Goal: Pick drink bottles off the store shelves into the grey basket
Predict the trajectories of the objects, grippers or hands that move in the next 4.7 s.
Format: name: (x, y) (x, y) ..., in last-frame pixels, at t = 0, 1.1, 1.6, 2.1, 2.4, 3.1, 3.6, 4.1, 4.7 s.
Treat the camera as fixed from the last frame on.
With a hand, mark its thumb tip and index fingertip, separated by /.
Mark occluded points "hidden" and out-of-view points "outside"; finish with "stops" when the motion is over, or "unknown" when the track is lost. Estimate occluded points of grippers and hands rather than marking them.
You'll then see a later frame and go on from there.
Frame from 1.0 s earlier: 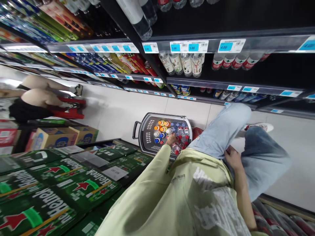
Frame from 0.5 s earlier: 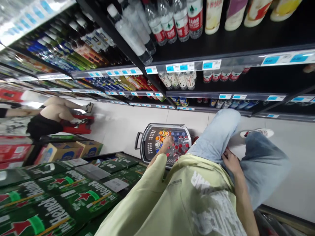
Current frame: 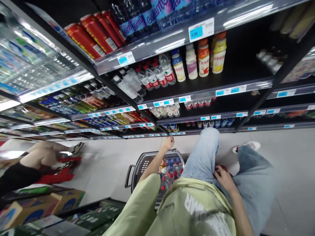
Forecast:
red-capped water bottle: (160, 75) (160, 75) (160, 75) (160, 75) (160, 75) (157, 76) (158, 81) (205, 161) (212, 158)
left hand: (172, 141)/(173, 140) (186, 109)/(185, 104) unknown
right hand: (214, 171)/(213, 169) (214, 169)/(213, 168) (215, 169)/(213, 168) (213, 169)/(212, 168) (213, 170)/(212, 169) (235, 140)/(237, 131) (223, 160)/(226, 152) unknown

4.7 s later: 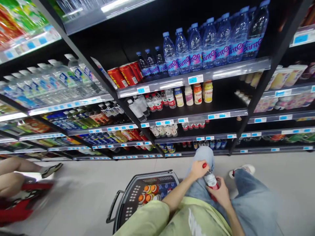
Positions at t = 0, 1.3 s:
right hand: (208, 185)/(215, 179) (222, 174)/(219, 177)

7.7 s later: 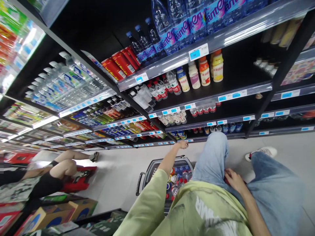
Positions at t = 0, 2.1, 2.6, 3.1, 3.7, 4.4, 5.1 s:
red-capped water bottle: (174, 83) (168, 88) (183, 103) (227, 167) (219, 159) (220, 154) (221, 155)

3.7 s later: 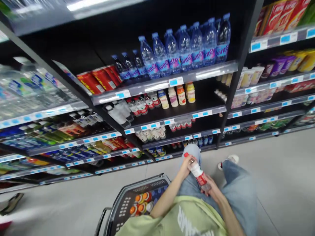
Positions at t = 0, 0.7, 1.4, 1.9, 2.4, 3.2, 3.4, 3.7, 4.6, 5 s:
right hand: (201, 177)/(201, 177) (205, 175)/(206, 184) (206, 175)/(206, 179) (202, 180)/(209, 172) (208, 181)/(208, 174) (211, 173)/(208, 183) (210, 172)/(206, 187) (211, 171)/(205, 183) (213, 171)/(209, 187) (212, 170)/(208, 181)

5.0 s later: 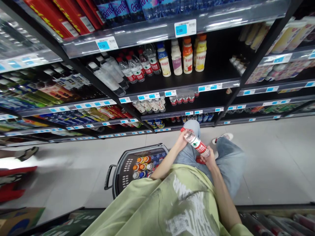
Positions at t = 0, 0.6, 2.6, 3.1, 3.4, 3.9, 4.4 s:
red-capped water bottle: (196, 142) (180, 143) hidden hidden hidden hidden hidden
left hand: (188, 129)/(189, 130) (170, 133)/(164, 137) (172, 160)/(169, 161) unknown
right hand: (208, 145)/(202, 153) (198, 150)/(195, 151) (200, 149)/(199, 149) (200, 149)/(200, 149) (200, 149)/(200, 149) (201, 151)/(201, 151) (199, 151)/(199, 152)

